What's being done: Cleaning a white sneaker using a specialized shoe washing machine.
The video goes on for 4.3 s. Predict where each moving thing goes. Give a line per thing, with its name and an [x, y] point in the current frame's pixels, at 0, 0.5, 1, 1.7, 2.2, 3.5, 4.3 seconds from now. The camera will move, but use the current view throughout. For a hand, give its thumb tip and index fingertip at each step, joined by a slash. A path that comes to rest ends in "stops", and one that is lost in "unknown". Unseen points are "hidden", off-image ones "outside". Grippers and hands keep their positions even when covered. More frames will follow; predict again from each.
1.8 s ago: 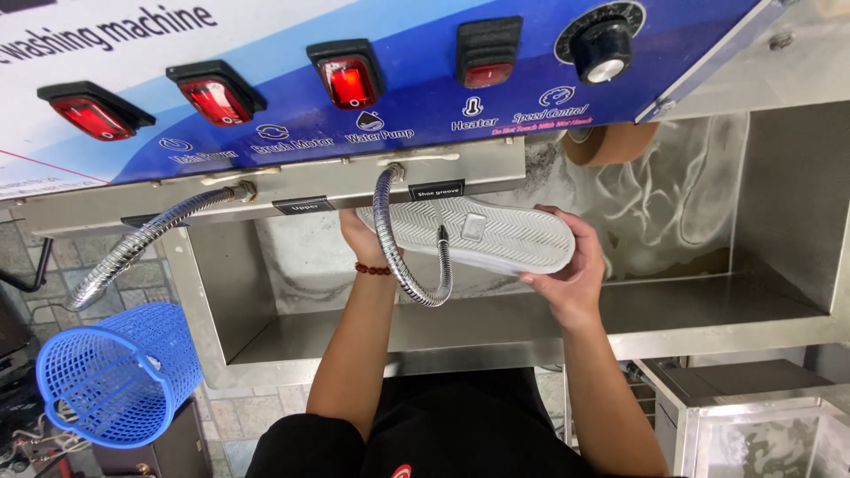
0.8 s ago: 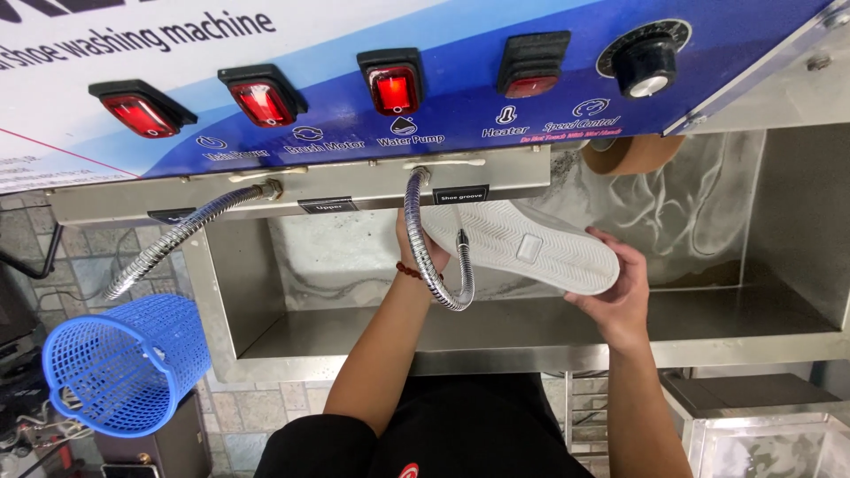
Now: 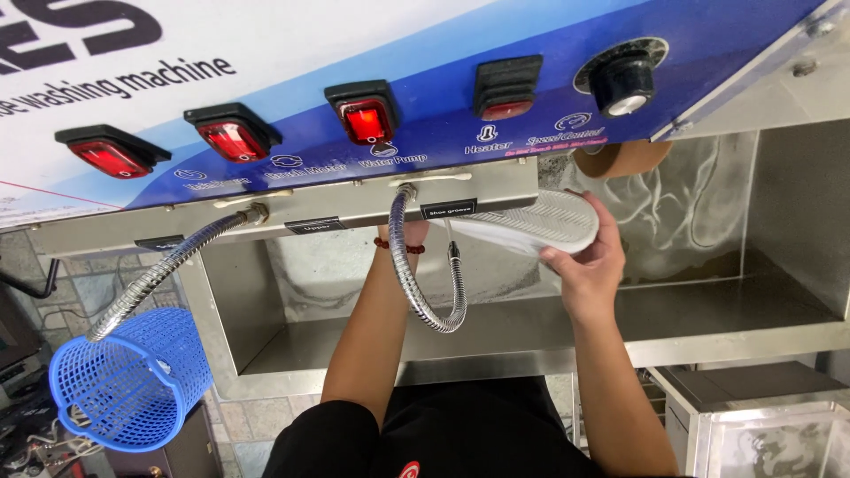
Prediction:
white sneaker: [505, 226] [470, 228] [508, 214] [523, 226] [528, 222] [540, 238] [561, 246]
left hand: [384, 190]/[405, 182] [348, 178]/[375, 167] [382, 168]/[407, 158] [413, 181]/[432, 175] [400, 185]/[414, 176] [427, 179]/[455, 174] [438, 186]/[468, 179]
right hand: [543, 248]/[584, 195] [512, 242]/[549, 189] [547, 228]/[590, 179] [561, 259]/[615, 198] [570, 246]/[618, 188] [570, 280]/[635, 217] [598, 298]/[660, 239]

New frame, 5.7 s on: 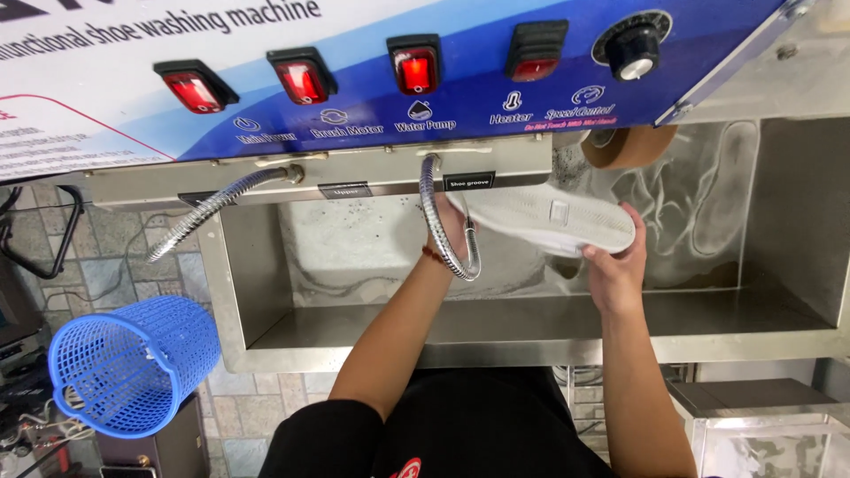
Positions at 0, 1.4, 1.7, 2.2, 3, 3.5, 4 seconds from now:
white sneaker: [542, 218] [543, 202] [527, 196] [529, 187] [496, 193] [506, 191] hidden
left hand: [443, 185]/[468, 180] [438, 140]/[474, 129] [419, 144]/[442, 140] [432, 132]/[450, 132] [384, 139]/[400, 140] [371, 144]/[386, 145] [342, 161]/[372, 144]
right hand: [586, 249]/[621, 206] [567, 222]/[620, 186] [547, 206]/[599, 172] [540, 191]/[595, 156] [484, 179]/[534, 140] [493, 178]/[549, 134] [473, 184]/[488, 157]

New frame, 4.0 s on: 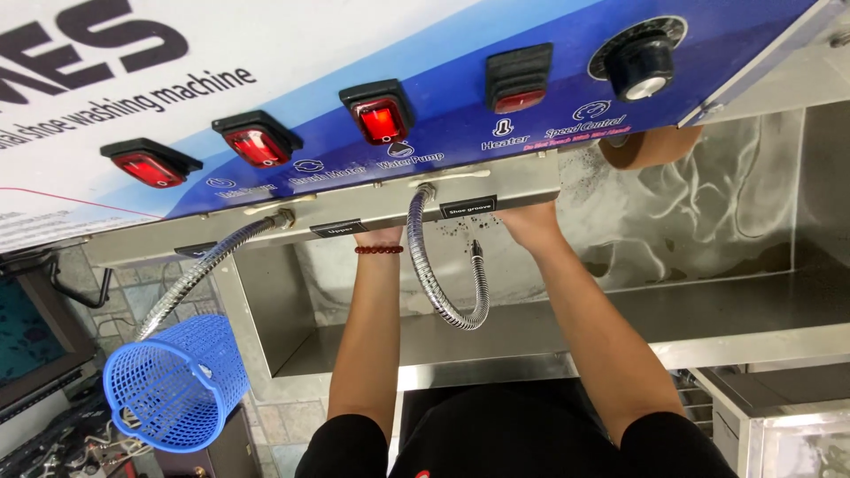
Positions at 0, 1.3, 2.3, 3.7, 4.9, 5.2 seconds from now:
white sneaker: hidden hidden hidden hidden [424, 268] [436, 244]
left hand: [345, 185]/[374, 164] [351, 169]/[376, 154] [368, 189]/[390, 178] [342, 187]/[364, 170] [357, 319]/[338, 275] [356, 263]/[361, 228]
right hand: [480, 199]/[494, 169] [463, 189]/[472, 170] [466, 196]/[488, 170] [453, 208]/[472, 172] [492, 265]/[505, 199] [497, 241]/[510, 192]

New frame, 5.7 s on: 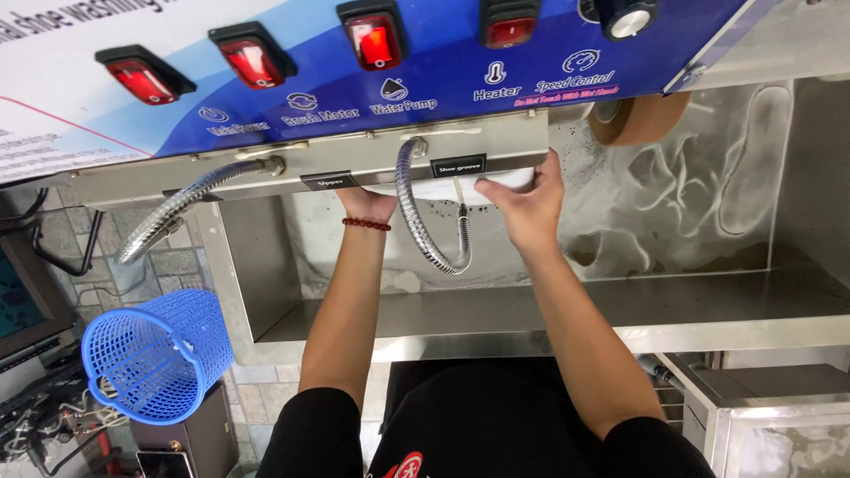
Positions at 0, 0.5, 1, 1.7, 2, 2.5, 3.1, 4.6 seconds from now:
white sneaker: [449, 187] [438, 187] [444, 225] [453, 253] [468, 235] [458, 181] [446, 169] [472, 160]
left hand: [329, 153]/[369, 130] [318, 162]/[357, 140] [347, 206]/[374, 184] [339, 219]/[360, 195] [345, 215]/[361, 181] [415, 224]/[376, 156] [388, 187]/[366, 145] [406, 174]/[370, 128]
right hand: [481, 181]/[515, 149] [468, 181]/[504, 151] [482, 257]/[522, 192] [509, 307]/[544, 227] [532, 286]/[563, 201] [528, 188]/[540, 142] [526, 147]/[534, 111] [544, 125]/[553, 91]

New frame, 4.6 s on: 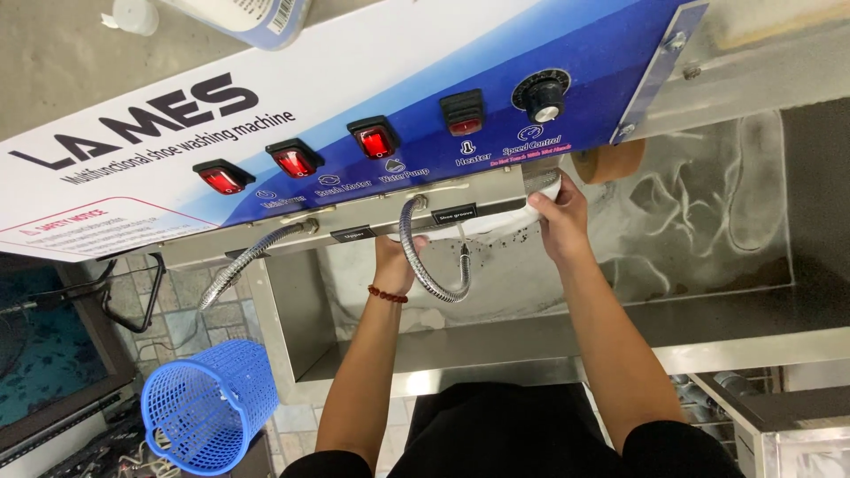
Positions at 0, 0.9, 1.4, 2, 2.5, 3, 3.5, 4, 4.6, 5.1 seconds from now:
white sneaker: [478, 224] [492, 234] [484, 224] [422, 243] [422, 241] [446, 248] [462, 253] [443, 248] [431, 249] [427, 249]
left hand: [427, 238]/[398, 204] [434, 276]/[428, 220] [440, 238]/[419, 204] [450, 233]/[402, 230] [452, 232]/[414, 225] [446, 282]/[391, 243] [458, 310]/[410, 263] [456, 269]/[420, 236] [456, 244]/[414, 223] [449, 246]/[413, 223]
right hand: [530, 196]/[537, 167] [548, 249]/[566, 191] [535, 191]/[534, 163] [512, 165]/[510, 156] [517, 150]/[510, 140] [510, 192]/[500, 182] [544, 170]/[511, 163] [520, 157]/[502, 153] [540, 150]/[521, 146] [533, 145]/[515, 143]

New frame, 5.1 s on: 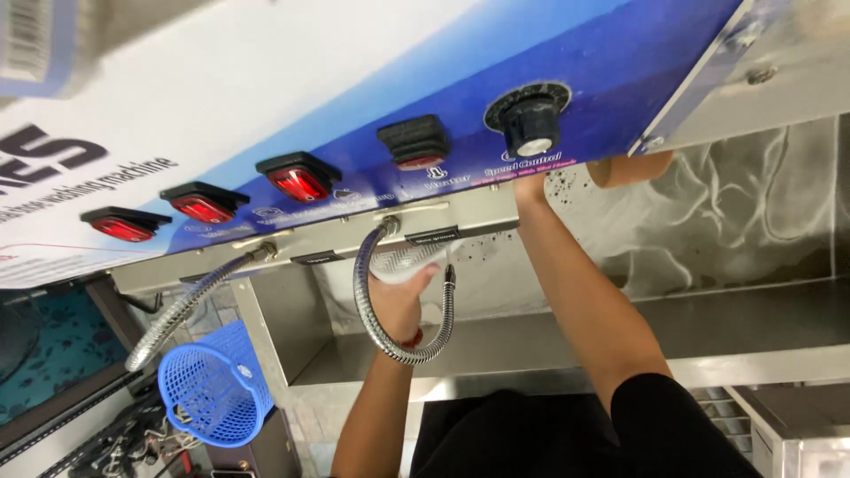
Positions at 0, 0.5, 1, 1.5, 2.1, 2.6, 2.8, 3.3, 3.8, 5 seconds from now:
white sneaker: [418, 254] [428, 248] [524, 179] [526, 186] [448, 271] [465, 278] [463, 285] [475, 261] [513, 218] [445, 280]
left hand: [435, 264]/[396, 232] [452, 245]/[403, 218] [478, 212]/[455, 194] [463, 210]/[454, 202] [388, 303]/[398, 269] [448, 368]/[405, 295] [422, 360]/[400, 289] [402, 296]/[424, 256] [414, 202]/[430, 190] [435, 292]/[424, 261]
right hand: [547, 127]/[526, 123] [550, 124]/[543, 120] [585, 120]/[564, 110] [580, 130]/[557, 123] [537, 155]/[516, 150] [537, 190]/[513, 177] [534, 199]/[506, 194] [562, 189]/[528, 175] [593, 161]/[571, 139] [467, 331]/[476, 273]

